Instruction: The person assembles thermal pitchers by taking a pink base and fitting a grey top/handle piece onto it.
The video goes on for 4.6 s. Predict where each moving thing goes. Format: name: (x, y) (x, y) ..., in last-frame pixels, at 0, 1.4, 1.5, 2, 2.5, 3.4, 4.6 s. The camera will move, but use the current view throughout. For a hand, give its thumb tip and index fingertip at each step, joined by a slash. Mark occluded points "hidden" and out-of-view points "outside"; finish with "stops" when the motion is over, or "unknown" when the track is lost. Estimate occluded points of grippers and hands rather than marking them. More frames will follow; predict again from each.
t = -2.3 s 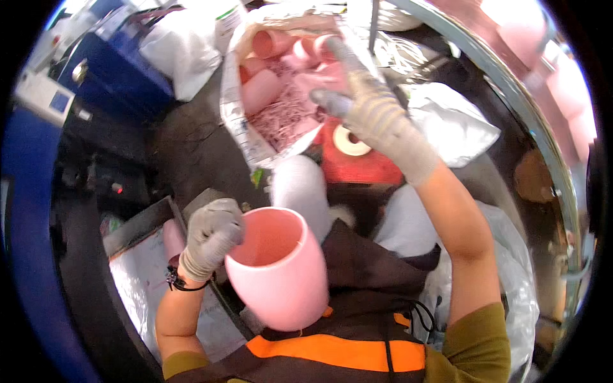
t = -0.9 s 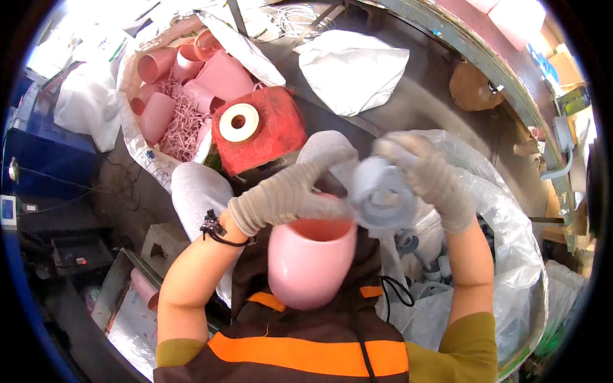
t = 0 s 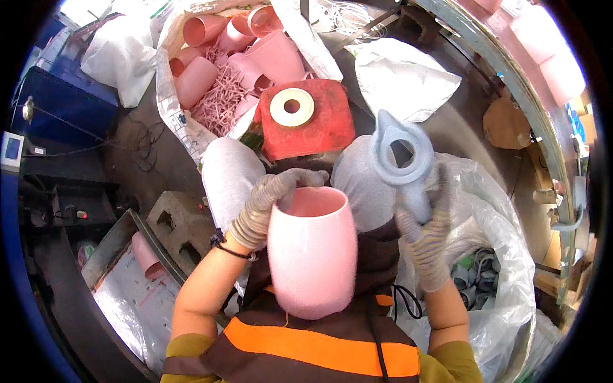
pink pitcher base: (312, 251) (341, 261) (340, 260) (339, 265) (336, 269) (340, 263) (341, 189)
grey pitcher top with handle: (401, 156) (353, 188) (353, 189) (349, 198) (352, 205) (366, 205) (413, 154)
cream disc with centre hole: (292, 107) (292, 107) (292, 107) (292, 107) (292, 107) (292, 107) (287, 139)
left hand: (300, 182)/(312, 200) (311, 160)/(349, 170) (312, 160)/(352, 169) (313, 164)/(346, 178) (340, 216)/(352, 189) (307, 158)/(300, 145) (294, 143)/(310, 150)
right hand: (397, 211)/(428, 175) (394, 181)/(383, 177) (392, 182)/(382, 177) (386, 193)/(379, 183) (385, 201)/(380, 187) (395, 210)/(388, 195) (406, 211)/(441, 146)

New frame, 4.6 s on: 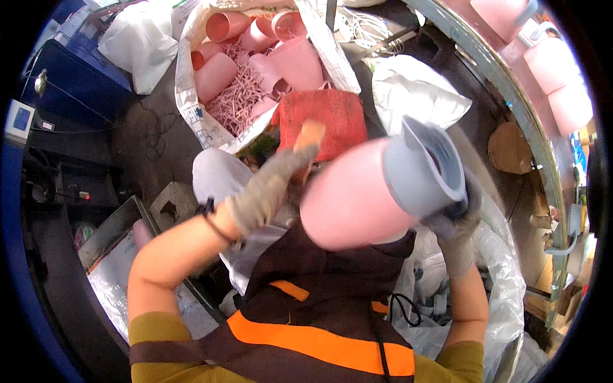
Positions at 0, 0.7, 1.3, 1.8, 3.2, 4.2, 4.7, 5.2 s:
pink pitcher base: (354, 198) (329, 126) (327, 130) (330, 134) hidden hidden hidden hidden
grey pitcher top with handle: (424, 172) (341, 89) (345, 96) (359, 98) hidden hidden hidden hidden
cream disc with centre hole: (307, 146) outside (334, 40) (336, 60) (310, 115) stops
pink pitcher base: (142, 233) (142, 233) (142, 233) (142, 233) (137, 239) (213, 210) (204, 240) (378, 274)
left hand: (314, 151)/(327, 159) (252, 14)/outside (356, 66)/(326, 34) (349, 84)/(327, 56) (136, 259)/(142, 256) (209, 196)/(212, 177) (166, 195)/(176, 184) (353, 205)/(345, 224)
right hand: (413, 225)/(450, 167) (370, 116)/(376, 100) (369, 112)/(371, 96) (373, 111)/(378, 93) (277, 94)/(276, 67) (222, 225)/(219, 216) (313, 121)/(324, 85) (409, 297)/(411, 290)

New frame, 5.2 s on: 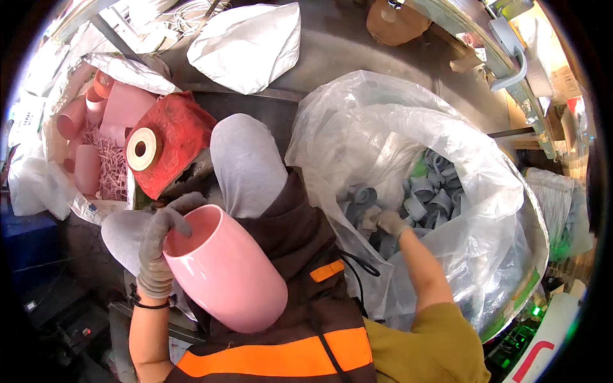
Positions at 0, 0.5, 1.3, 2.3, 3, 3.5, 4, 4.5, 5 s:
cream disc with centre hole: (142, 149) (142, 149) (142, 149) (142, 149) (142, 149) (142, 149) (142, 149) (142, 150) (176, 263)
pink pitcher base: (226, 268) (202, 267) (190, 282) (183, 283) (191, 285) (213, 281) (215, 282) (223, 274) (260, 251)
grey pitcher top with handle: hidden hidden (180, 193) (180, 196) (180, 212) (181, 217) (188, 219) (201, 212) (255, 182)
left hand: (163, 220)/(183, 234) (185, 198)/(201, 207) (161, 223)/(187, 196) (140, 210)/(193, 192) (137, 219)/(187, 197) (156, 233)/(186, 203) (178, 238)/(192, 208) (162, 162)/(144, 148) (167, 265)/(191, 254)
right hand: (378, 219)/(375, 210) (396, 201)/(403, 190) (212, 217)/(204, 156) (195, 180)/(201, 171) (183, 197)/(195, 178) (193, 203)/(196, 183) (200, 210)/(202, 189) (220, 214)/(213, 182) (279, 221)/(275, 159)

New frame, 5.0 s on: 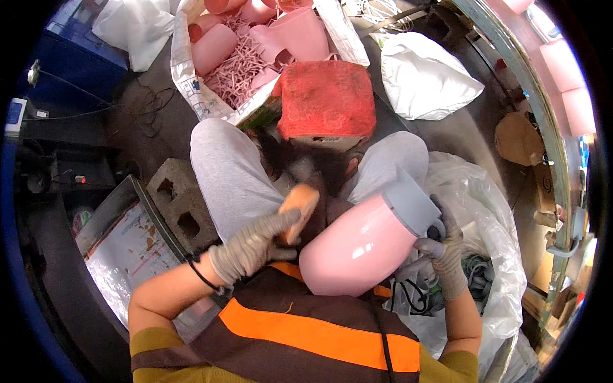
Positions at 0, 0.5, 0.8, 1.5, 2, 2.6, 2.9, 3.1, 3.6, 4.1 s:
cream disc with centre hole: (298, 212) (307, 76) (306, 52) (324, 27) (345, 1) (312, 88) stops
pink pitcher base: (356, 249) (356, 116) (334, 78) (338, 86) (353, 91) (533, 20) hidden hidden hidden hidden
grey pitcher top with handle: (412, 203) (418, 82) (357, 50) (349, 45) (366, 49) hidden hidden hidden hidden hidden
pink pitcher base: (196, 312) (196, 312) (196, 312) (196, 312) (196, 312) (196, 312) (196, 312) (196, 312) (150, 257) (231, 276)
pink plastic sprue: hidden hidden hidden hidden hidden hidden hidden hidden (140, 239) (245, 240)
left hand: (294, 208)/(303, 210) (308, 77)/(326, 86) (310, 53)/(314, 60) unknown
right hand: (415, 244)/(431, 198) (412, 142)/(450, 85) (368, 89)/(385, 41) (379, 77)/(388, 71) (393, 83)/(393, 82) unknown

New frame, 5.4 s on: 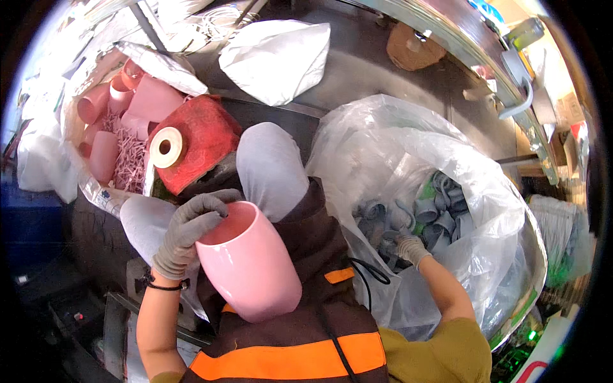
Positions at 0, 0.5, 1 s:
pink pitcher base: (249, 261) (239, 272) (226, 261)
grey pitcher top with handle: hidden (253, 182) (241, 126)
left hand: (217, 218)/(228, 211) (237, 205)/(255, 194) (184, 196)/(210, 177)
right hand: (392, 242)/(396, 232) (268, 198)/(259, 136) (250, 176)/(257, 104)

